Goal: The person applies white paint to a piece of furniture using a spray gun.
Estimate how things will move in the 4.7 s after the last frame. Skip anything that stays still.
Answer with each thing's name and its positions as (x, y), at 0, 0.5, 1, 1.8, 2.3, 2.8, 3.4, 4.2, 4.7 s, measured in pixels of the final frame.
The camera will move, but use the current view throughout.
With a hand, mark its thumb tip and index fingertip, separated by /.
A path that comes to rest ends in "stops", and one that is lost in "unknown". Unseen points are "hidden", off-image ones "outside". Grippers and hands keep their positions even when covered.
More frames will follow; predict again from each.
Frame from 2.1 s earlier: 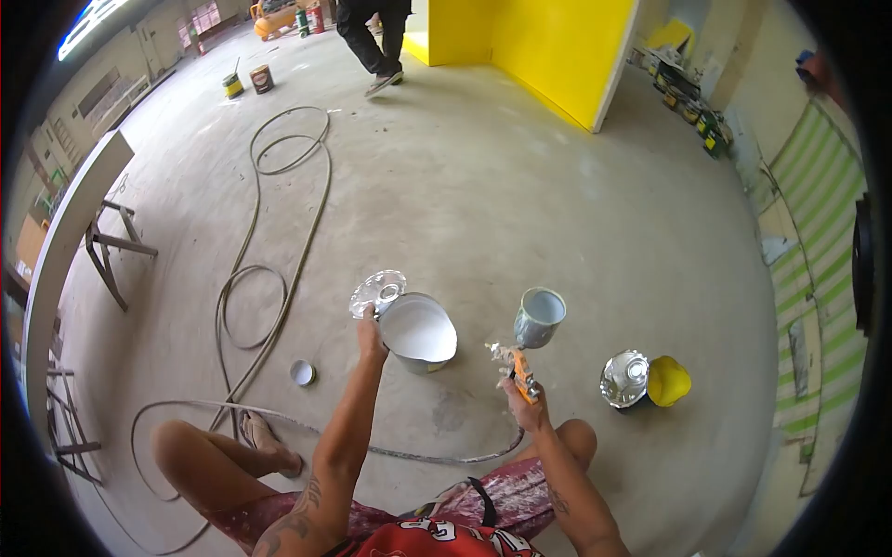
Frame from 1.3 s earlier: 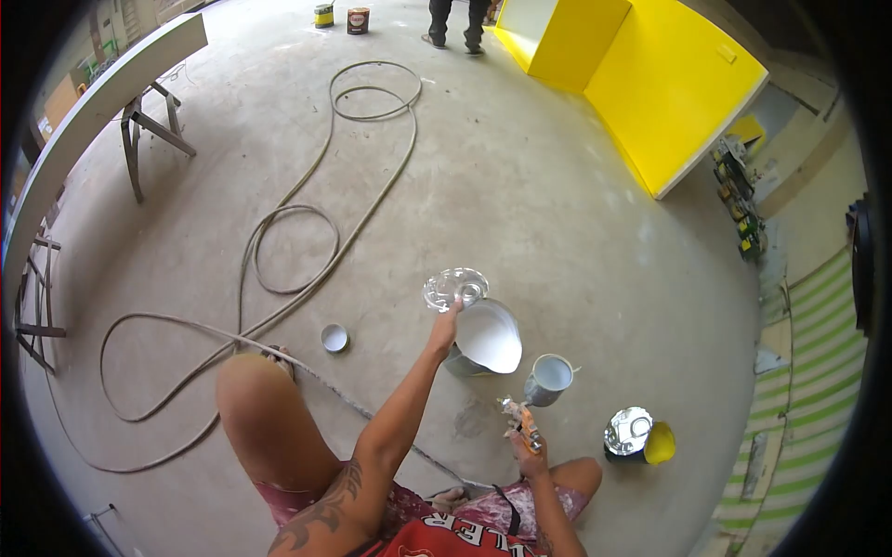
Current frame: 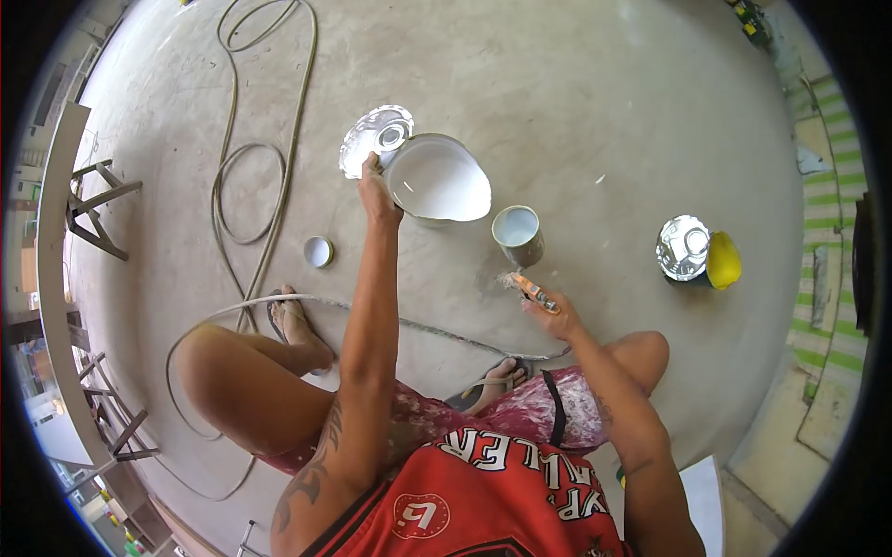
white paint can with attached foil lid: (433, 177) (426, 179) (415, 178) stops
orange spray gun with metal cup: (523, 276) (511, 276) (508, 276) stops
long gray air hose: (421, 327) (422, 329) (427, 335) (429, 335) (431, 341) stops
left hand: (370, 152)/(387, 142) (357, 155)/(373, 143) (343, 153)/(361, 140) (340, 156)/(360, 143) (335, 157)/(357, 141) stops

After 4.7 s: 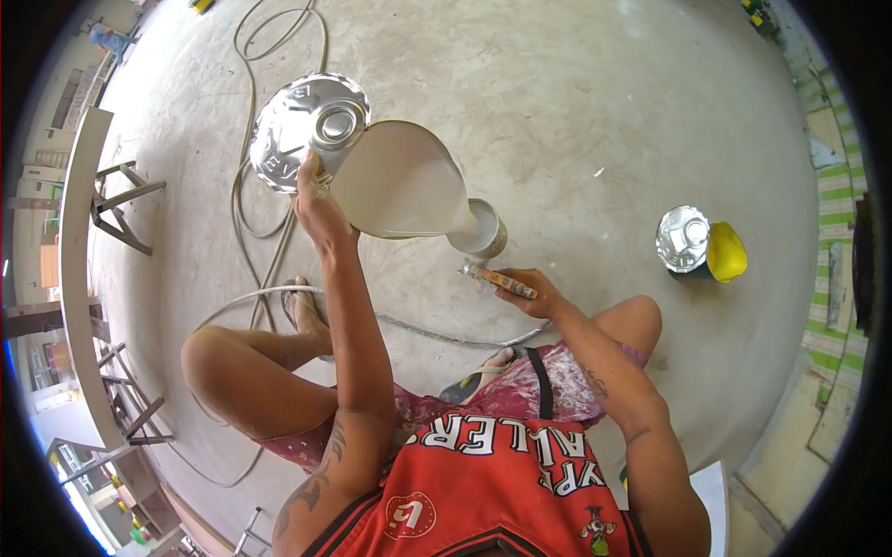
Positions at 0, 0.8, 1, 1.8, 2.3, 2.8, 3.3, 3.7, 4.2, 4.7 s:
white paint can with attached foil lid: (387, 174) (370, 175) (373, 175) (420, 183) (417, 182) (407, 168) stops
orange spray gun with metal cup: (485, 267) (482, 263) (484, 260) (500, 260) (483, 268) (455, 261) (438, 269) (351, 257) (29, 263) hidden
round paint-stained spray cup lid: (325, 245) (325, 245) (325, 245) (325, 245) (325, 245) (325, 245) (333, 246) (319, 235) (47, 216) hidden
long gray air hose: (415, 330) (407, 339) (409, 339) (423, 357) (417, 354) (376, 352) (356, 349) (287, 337) (38, 305) hidden
left hand: (307, 156)/(329, 140) (283, 169)/(299, 142) (292, 170)/(305, 143) (361, 178)/(375, 163) (359, 174)/(373, 161) (343, 223)/(345, 215) (321, 261)/(326, 231) (318, 248)/(307, 218) unknown
right hand: (497, 293)/(491, 278) (494, 290)/(489, 273) (496, 292)/(489, 274) (500, 289)/(496, 276) (480, 295)/(474, 279) (451, 295)/(443, 278) (432, 297)/(423, 277) (348, 294)/(339, 267) (29, 308)/(28, 269) unknown

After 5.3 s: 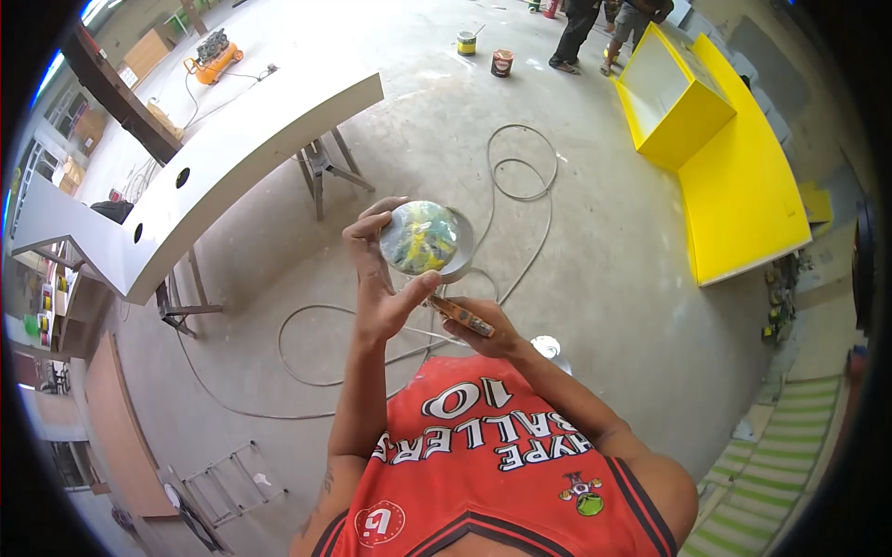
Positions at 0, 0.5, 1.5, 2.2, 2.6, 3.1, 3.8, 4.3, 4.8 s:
orange spray gun with metal cup: (446, 298) (486, 297) (489, 290) (430, 243) (361, 101) outside (217, 34) (187, 99) (185, 140)
round paint-stained spray cup lid: (418, 238) (501, 232) (489, 228) (445, 142) outside outside (201, 7) (165, 88) (165, 140)
long gray air hose: (404, 355) (460, 323) (428, 327) (374, 358) (410, 263) (392, 121) (273, 145) (229, 166) (227, 171)
left hand: (437, 274)/(388, 214) (512, 265)/(476, 212) (493, 276)/(472, 188) (372, 303)/(376, 298) (418, 279)/(417, 256) (373, 270)/(372, 271) (363, 283)/(373, 294) (312, 243)/(322, 247) (282, 211)/(295, 210)
right hand: (446, 324)/(440, 305) (484, 323)/(478, 303) (486, 328)/(480, 308) (418, 294)/(412, 277) (353, 148)/(354, 139) outside (224, 40)/(222, 46) (194, 104)/(197, 108) (192, 142)/(197, 145)

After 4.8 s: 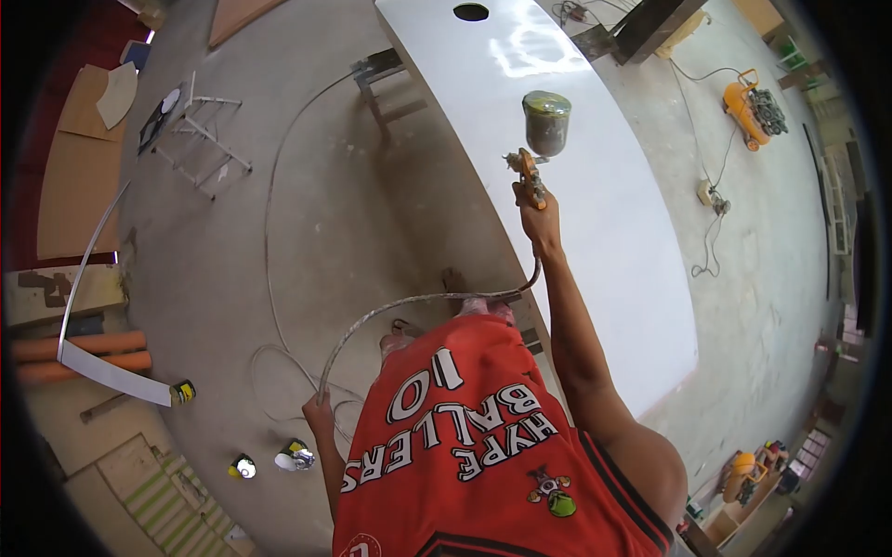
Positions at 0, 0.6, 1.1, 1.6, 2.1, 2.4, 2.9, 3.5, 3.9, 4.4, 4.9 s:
orange spray gun with metal cup: (532, 164) (542, 140) (626, 108) (646, 108) (576, 128) (532, 148) (625, 122) (612, 130) (557, 152) (641, 134) (614, 145)
round paint-stained spray cup lid: (546, 103) (557, 89) (648, 75) (667, 75) (589, 81) (535, 92) (646, 85) (626, 87) (552, 100) (659, 97) (629, 103)
long gray air hose: (411, 299) (426, 269) (483, 205) (513, 199) (458, 271) (436, 294) (491, 246) (494, 254) (465, 290) (521, 240) (494, 260)
left hand: (326, 388)/(326, 402) (334, 371)/(335, 388) (377, 320)/(366, 341) (399, 302)/(382, 324) (319, 342)/(312, 358) (294, 353)/(296, 372) (327, 324)/(323, 345) (334, 321)/(334, 336) (310, 342)/(314, 339) (364, 297)/(356, 316) (340, 313)/(343, 323)
right hand: (515, 192)/(514, 197) (527, 157)/(529, 171) (608, 118)/(606, 131) (632, 111)/(631, 124) (564, 150)/(565, 162) (526, 171)/(535, 188) (607, 133)/(606, 148) (601, 146)/(602, 159) (553, 176)/(561, 188) (626, 147)/(625, 158) (601, 162)/(603, 177)

